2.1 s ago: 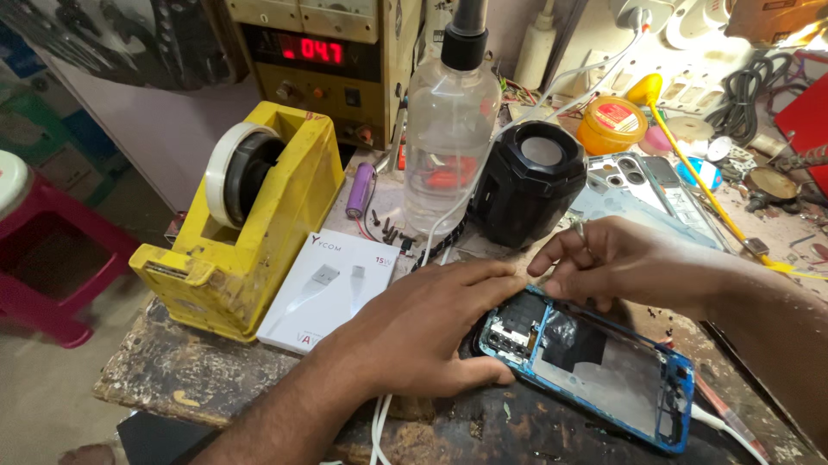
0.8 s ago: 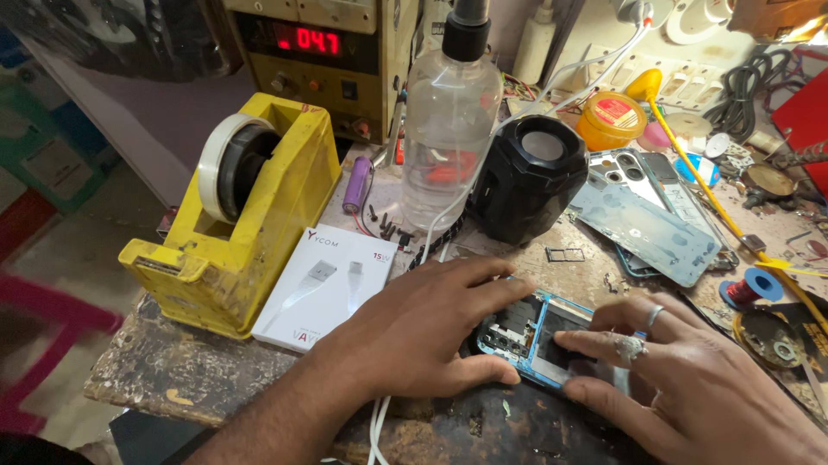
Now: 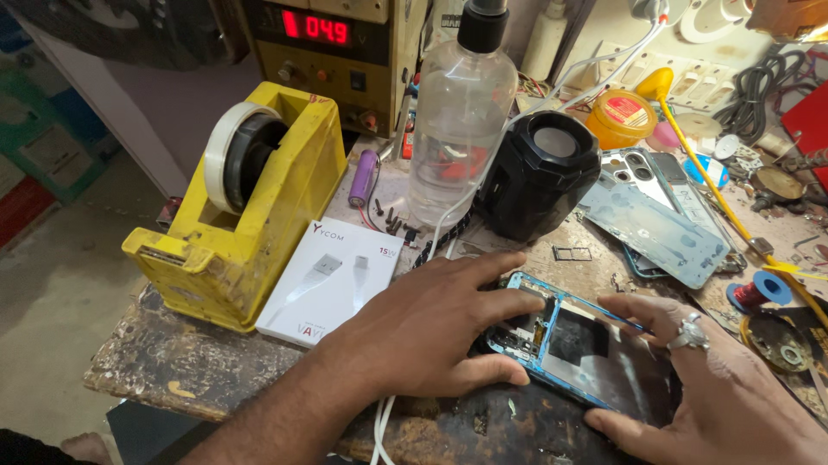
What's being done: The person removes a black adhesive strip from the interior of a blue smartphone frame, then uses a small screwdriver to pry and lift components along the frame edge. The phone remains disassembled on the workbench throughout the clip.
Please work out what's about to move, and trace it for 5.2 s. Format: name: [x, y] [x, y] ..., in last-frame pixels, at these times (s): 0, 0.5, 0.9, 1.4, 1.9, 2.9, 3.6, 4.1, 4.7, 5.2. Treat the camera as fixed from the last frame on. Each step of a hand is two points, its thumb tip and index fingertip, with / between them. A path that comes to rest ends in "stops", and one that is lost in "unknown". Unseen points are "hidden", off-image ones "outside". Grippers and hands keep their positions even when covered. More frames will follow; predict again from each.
blue smartphone frame: [585, 351] [588, 350] [589, 351] [587, 353] [577, 361] [595, 354] [584, 350] [581, 347] [603, 357] [612, 360]
black cover plate with adhesive sheet: [550, 328] [552, 327] [554, 326] [549, 326] [541, 328] [557, 326] [556, 325] [559, 323] [564, 320] [568, 322]
left hand: [521, 384]/[534, 304] [517, 388]/[533, 314] [520, 388]/[533, 310] [518, 392]/[530, 310] [524, 390]/[530, 286] [538, 378]/[544, 254] [538, 389]/[549, 246] [536, 387]/[551, 244] [548, 357]/[541, 230] [541, 330]/[557, 234]
right hand: [605, 420]/[616, 301] [608, 414]/[616, 287] [606, 415]/[626, 281] [606, 416]/[627, 270] [597, 382]/[586, 327] [611, 422]/[613, 304] [602, 371]/[595, 325] [581, 366]/[589, 318] [610, 319]/[595, 292] [608, 318]/[589, 291]

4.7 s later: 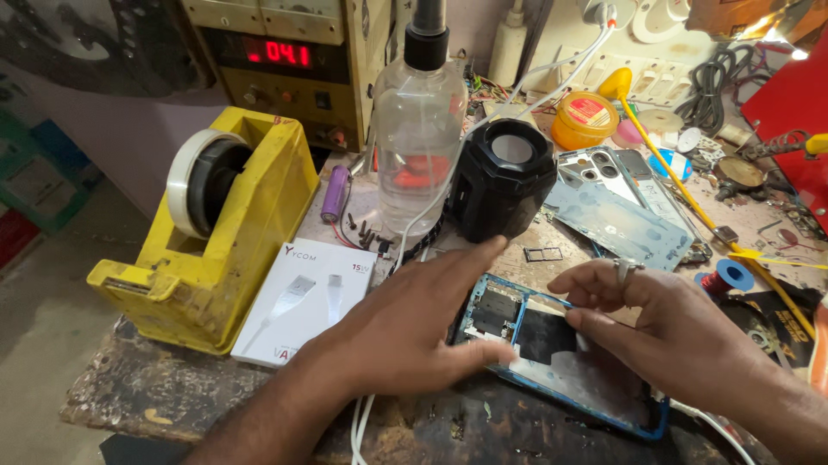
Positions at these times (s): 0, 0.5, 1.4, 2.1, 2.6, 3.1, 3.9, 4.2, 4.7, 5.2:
blue smartphone frame: [563, 355] [571, 358] [568, 366] [592, 379] [591, 373] [578, 364] [574, 355] [570, 354] [564, 354] [557, 358]
black cover plate with adhesive sheet: [519, 323] [525, 324] [528, 333] [556, 335] [544, 321] [520, 312] [466, 280] [460, 281] [447, 277] [465, 274]
left hand: [505, 360]/[494, 236] [500, 334]/[511, 239] [493, 301]/[487, 232] [515, 339]/[504, 238] [522, 334]/[494, 232] [493, 293]/[505, 263] [424, 268]/[445, 230] [427, 274]/[439, 226] [412, 271]/[427, 209] [433, 277]/[436, 262]
right hand: [572, 318]/[558, 291] [567, 317]/[550, 291] [544, 330]/[536, 266] [571, 337]/[556, 281] [578, 335]/[558, 274] [577, 314]/[559, 276] [578, 302]/[562, 277] [573, 303]/[559, 278] [570, 306]/[554, 286] [562, 308]/[548, 289]

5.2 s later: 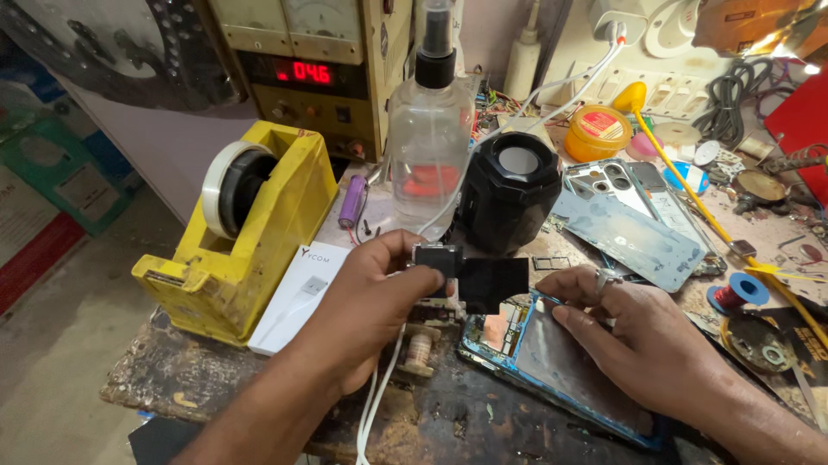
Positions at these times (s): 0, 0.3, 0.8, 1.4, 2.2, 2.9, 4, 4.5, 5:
black cover plate with adhesive sheet: [466, 276] [440, 261] [455, 288] [491, 310] [494, 314] [495, 327] [521, 333] [519, 331] [514, 326]
left hand: [435, 278]/[439, 264] [427, 262]/[428, 244] [449, 278]/[445, 266] [481, 292]/[488, 272] [500, 291]/[505, 266] [500, 289]/[505, 271] [466, 295]/[476, 266] [474, 338]/[476, 272] [482, 381]/[500, 288]
right hand: [561, 313]/[549, 295] [561, 312]/[549, 296] [560, 312]/[547, 294] [560, 311]/[546, 288] [559, 312]/[544, 287] [502, 314]/[522, 302] [544, 318]/[544, 315] [559, 408]/[565, 271] [572, 415]/[575, 275]

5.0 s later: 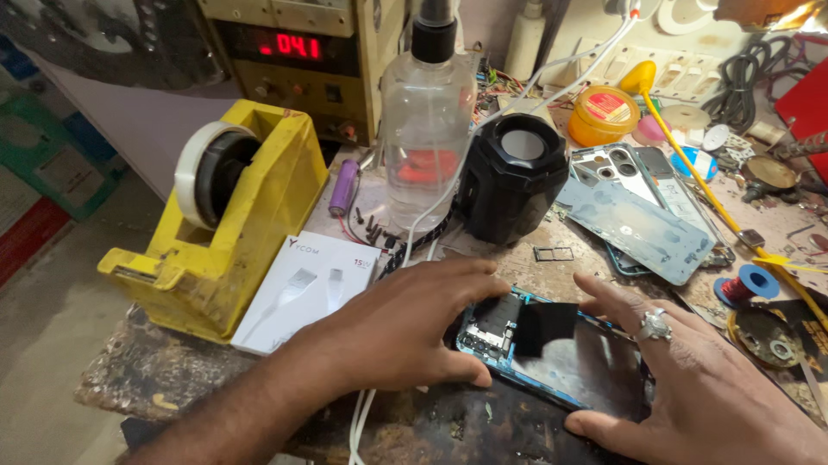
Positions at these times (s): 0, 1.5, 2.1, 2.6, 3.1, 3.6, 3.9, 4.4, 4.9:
blue smartphone frame: [556, 351] [536, 347] [538, 346] [564, 353] [550, 358] [553, 354] [558, 351] [598, 359] [609, 366]
black cover plate with adhesive sheet: [517, 325] [508, 326] [510, 326] [502, 317] [516, 325] [520, 326] [522, 324] [556, 329] [564, 341]
left hand: [484, 386]/[503, 284] [482, 372]/[497, 301] [484, 376]/[498, 303] [492, 370]/[501, 307] [498, 351]/[504, 309] [498, 353]/[520, 286] [508, 369]/[510, 292] [528, 413]/[566, 285] [541, 401]/[580, 294]
right hand: [578, 420]/[583, 270] [572, 366]/[552, 338] [552, 352]/[559, 303] [580, 272]/[550, 258] [575, 360]/[548, 334] [587, 356]/[552, 305] [588, 433]/[581, 300] [697, 429]/[711, 338] [695, 419]/[690, 394]

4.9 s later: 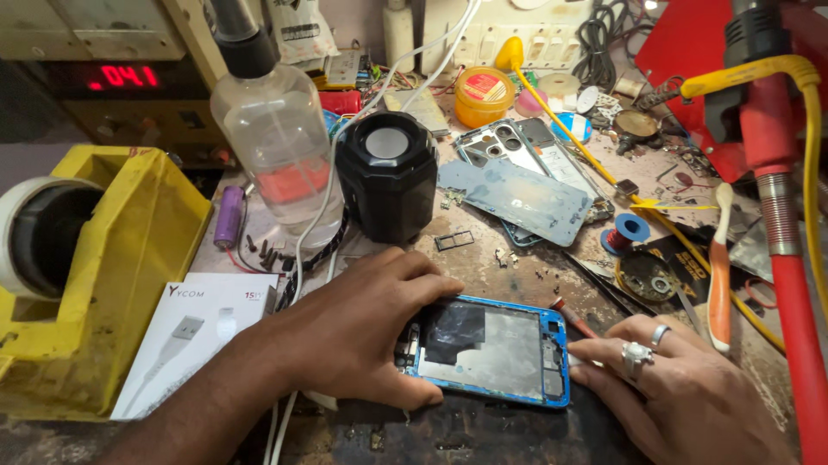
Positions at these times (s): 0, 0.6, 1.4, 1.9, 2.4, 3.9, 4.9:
blue smartphone frame: [485, 350] [487, 347] [474, 347] [482, 375] [486, 333] [514, 269] [500, 272]
black cover plate with adhesive sheet: [446, 333] [436, 331] [430, 334] [430, 353] [432, 320] [505, 235] [503, 247]
white charging cable: [576, 362] [603, 360] [568, 352] [596, 391] [611, 425] hidden hidden
left hand: [426, 402]/[453, 285] [413, 401]/[449, 283] [412, 403]/[446, 297] [407, 423]/[452, 312] [415, 392]/[444, 271] [469, 228]/[476, 189] [459, 200]/[487, 218]
right hand: [582, 375]/[577, 351] [592, 378]/[594, 342] [578, 367]/[571, 343] [576, 400]/[579, 366] [622, 458]/[594, 409] [564, 219]/[535, 217] [554, 193]/[524, 212]

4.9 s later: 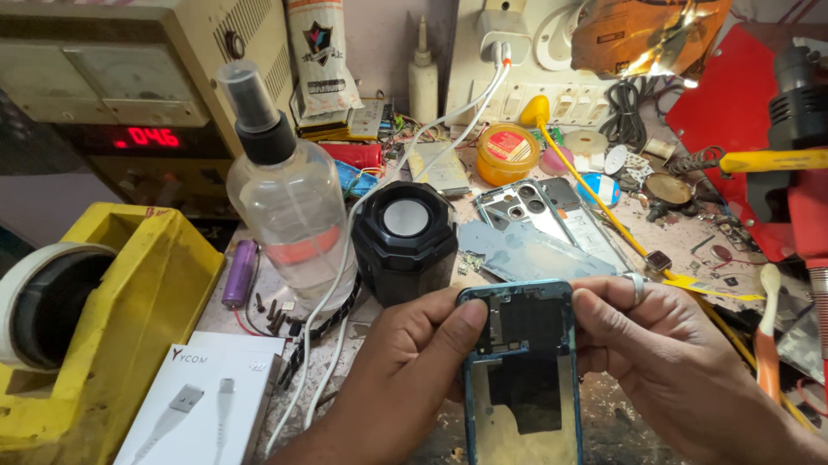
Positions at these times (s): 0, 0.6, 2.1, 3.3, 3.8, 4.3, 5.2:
blue smartphone frame: [521, 385] [531, 400] [530, 365] [521, 288] [523, 259] [538, 238] [592, 198]
black cover plate with adhesive sheet: [525, 355] [531, 377] [523, 317] [518, 228] [520, 201] [536, 186] [599, 147]
left hand: [479, 308]/[510, 323] [491, 313]/[511, 353] [489, 324]/[508, 314] [500, 339]/[502, 266] [502, 351]/[504, 266] [484, 322]/[477, 273] [493, 332]/[478, 324]
right hand: [584, 293]/[549, 307] [568, 308]/[549, 315] [571, 310]/[553, 326] [585, 339]/[568, 352] [570, 352]/[548, 306] [587, 324]/[571, 290] [624, 300]/[610, 269]

